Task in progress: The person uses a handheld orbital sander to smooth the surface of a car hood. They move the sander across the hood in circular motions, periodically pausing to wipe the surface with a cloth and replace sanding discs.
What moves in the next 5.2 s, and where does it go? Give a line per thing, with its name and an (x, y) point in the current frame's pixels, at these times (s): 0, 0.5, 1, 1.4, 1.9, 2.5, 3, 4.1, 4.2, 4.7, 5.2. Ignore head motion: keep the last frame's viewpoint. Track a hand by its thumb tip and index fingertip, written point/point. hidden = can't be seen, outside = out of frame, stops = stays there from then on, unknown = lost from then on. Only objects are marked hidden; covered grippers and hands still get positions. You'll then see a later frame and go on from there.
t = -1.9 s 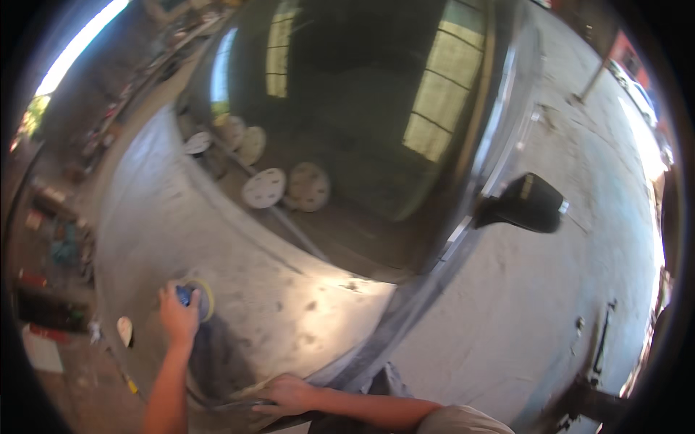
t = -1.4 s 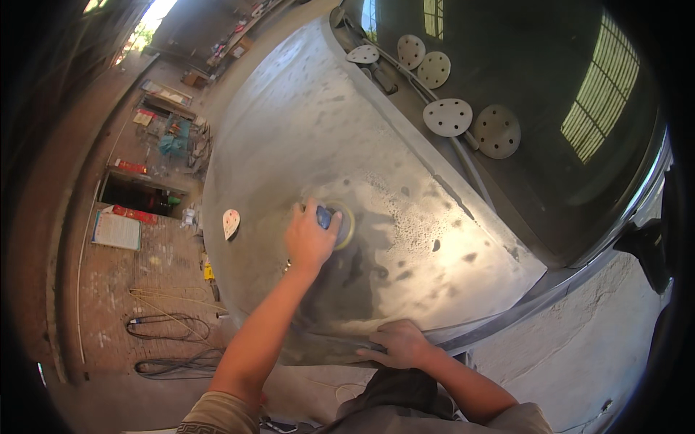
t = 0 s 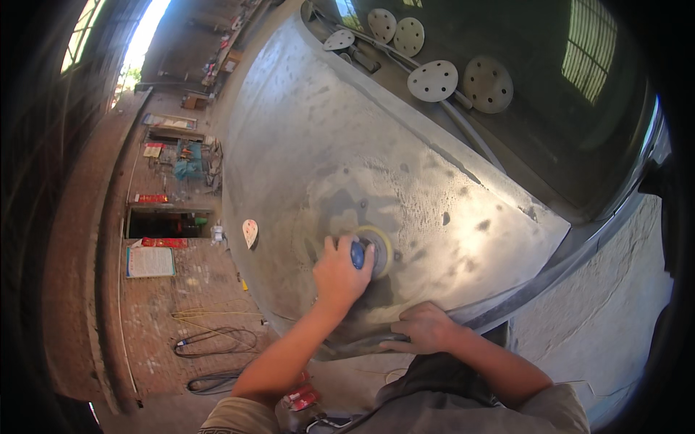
blue orbital sander with yellow pad: (366, 253) (341, 262) (351, 271) (338, 274) (356, 278) (352, 274) (358, 278) (364, 273) (360, 261) (362, 261) (362, 267)
black air hose: (356, 346) (345, 362) (342, 369) (340, 369) (343, 369) (341, 368) (344, 370) (343, 368) (341, 362) (343, 362) (355, 365)
left hand: (367, 244)/(348, 237) (348, 269)/(322, 248) (356, 288)/(332, 258) (343, 287)/(321, 261) (357, 291)/(337, 261) (357, 289)/(336, 259) (359, 288)/(341, 258) (366, 282)/(347, 251) (364, 275)/(345, 244) (365, 275)/(345, 243) (366, 277)/(341, 253)

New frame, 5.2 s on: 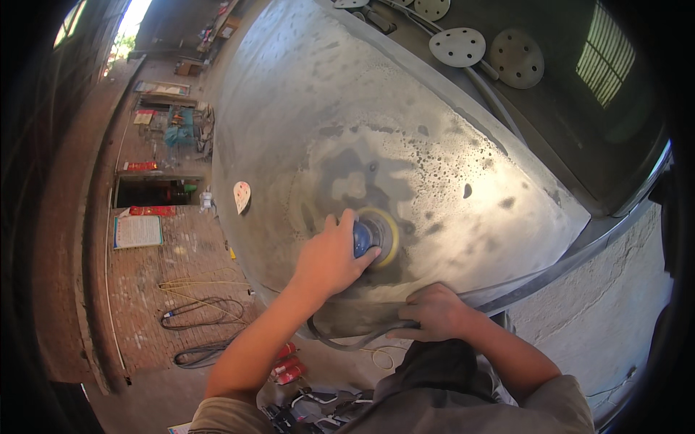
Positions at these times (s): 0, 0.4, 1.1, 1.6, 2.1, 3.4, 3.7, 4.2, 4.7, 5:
blue orbital sander with yellow pad: (369, 237) (312, 213) (359, 232) (363, 255) (318, 220) (322, 201) (321, 193) (317, 165) (329, 182) (321, 179)
black air hose: (356, 346) (341, 334) (476, 310) (389, 352) (368, 344) (368, 327) (370, 328) (386, 320) (386, 324) (380, 321)
left hand: (373, 249)/(346, 220) (315, 205)/(293, 201) (360, 223)/(357, 211) (348, 245)/(349, 224) (299, 219)/(299, 195) (280, 265)/(270, 255) (280, 265)/(271, 255) unknown
right hand: (391, 338)/(407, 320) (396, 333)/(412, 317) (469, 338)/(486, 340) (363, 261)/(367, 235) (323, 228)/(318, 202) (314, 196)/(311, 177) (312, 189)/(309, 169) (312, 170)/(310, 148) (317, 177)/(316, 154) (313, 178)/(309, 156)

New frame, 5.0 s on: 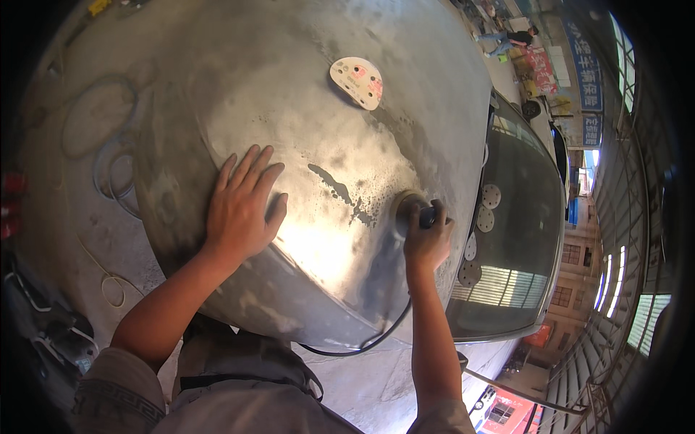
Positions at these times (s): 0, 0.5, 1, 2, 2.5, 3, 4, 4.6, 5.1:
blue orbital sander with yellow pad: (417, 215) (431, 210) (418, 212) (408, 238) (407, 252) (404, 246) (411, 212) (419, 217) (423, 207)
black air hose: (371, 345) (376, 342) (369, 345) (367, 354) (370, 367) (366, 361) (365, 342) stops
right hand: (418, 208)/(437, 201) (429, 204)/(447, 200) (422, 203)/(440, 199) (407, 234)/(423, 231) (408, 240)/(423, 238) (403, 239)/(418, 236) (414, 204)/(430, 203) (423, 205)/(438, 205) (425, 198)/(440, 199)

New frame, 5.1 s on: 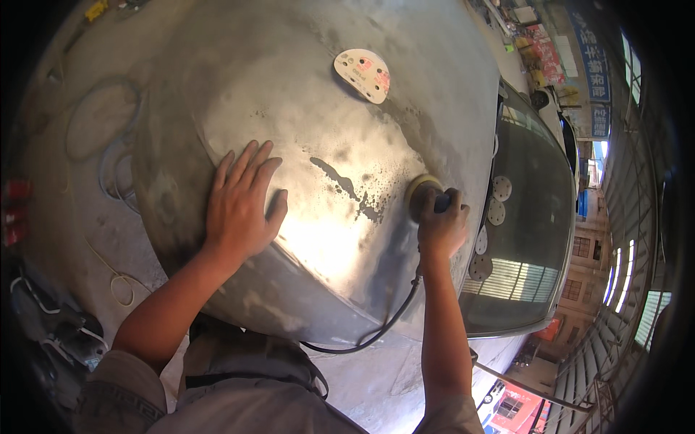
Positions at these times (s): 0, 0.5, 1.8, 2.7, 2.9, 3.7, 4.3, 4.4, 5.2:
blue orbital sander with yellow pad: (431, 200) (437, 189) (434, 189) (441, 194) (435, 194) (428, 190) (387, 260) (387, 265) (379, 296)
black air hose: (376, 337) (378, 330) (378, 331) (382, 331) (381, 329) (378, 330) (369, 363) (370, 364) (420, 354)
left hand: (277, 192)/(275, 161) (278, 190)/(276, 159) (277, 191)/(274, 159) (276, 191)/(274, 159) (277, 190)/(275, 158) (276, 193)/(272, 161) (277, 190)/(271, 154) (296, 204)/(292, 166) (403, 279)/(391, 267)
right hand: (433, 191)/(448, 192) (437, 180)/(452, 180) (433, 184)/(448, 181) (438, 184)/(452, 182) (437, 185)/(451, 182) (431, 184)/(445, 181) (385, 256)/(399, 247) (382, 266)/(395, 254) (371, 313)/(366, 299)

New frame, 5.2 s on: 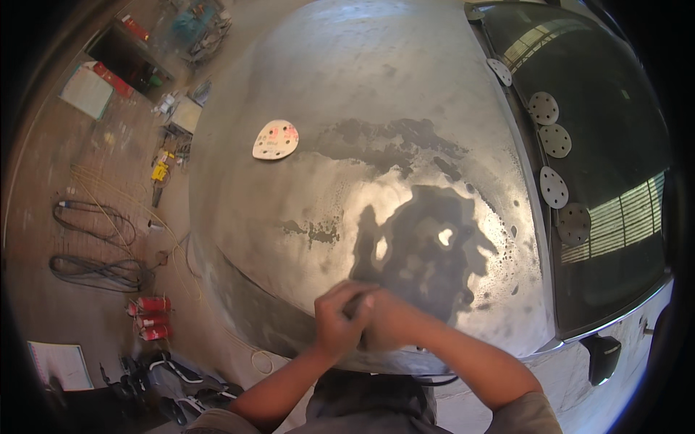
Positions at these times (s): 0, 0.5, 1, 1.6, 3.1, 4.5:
blue orbital sander with yellow pad: (358, 312) (350, 273) (370, 226) (373, 219) (404, 239) (430, 294)
black air hose: (443, 382) (424, 356) (420, 344) (423, 341) (435, 351) (423, 392)
left hand: (372, 288)/(370, 279) (346, 236)/(349, 246) (373, 190)/(370, 208) (375, 172)/(383, 186) (413, 185)/(417, 189) (449, 271)/(447, 268)
right hand: (360, 332)/(349, 317) (346, 289)/(342, 271) (363, 241)/(367, 220) (370, 227)/(371, 209) (397, 232)/(401, 204) (427, 292)/(432, 279)

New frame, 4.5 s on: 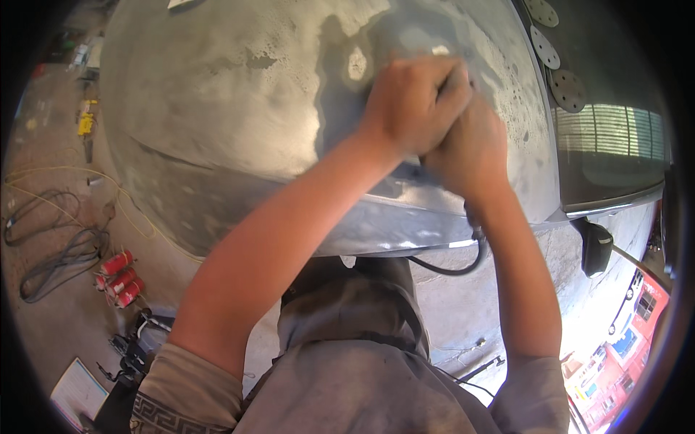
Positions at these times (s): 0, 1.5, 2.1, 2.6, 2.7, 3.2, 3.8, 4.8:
blue orbital sander with yellow pad: (437, 125) (422, 124) (419, 71) (453, 49) (461, 29) (451, 40) (457, 68) (464, 33)
black air hose: (454, 272) (449, 289) (435, 251) (444, 236) (449, 234) (446, 236) (450, 236) (460, 232)
left hand: (467, 83)/(458, 85) (383, 124)/(386, 91) (244, 128)/(232, 100) unknown
right hand: (428, 125)/(434, 107) (418, 125)/(439, 101) (410, 66)/(432, 49) (439, 42)/(461, 35) (448, 26)/(470, 21) (444, 30)/(465, 24) (450, 58)/(468, 47) (459, 16)/(479, 12)

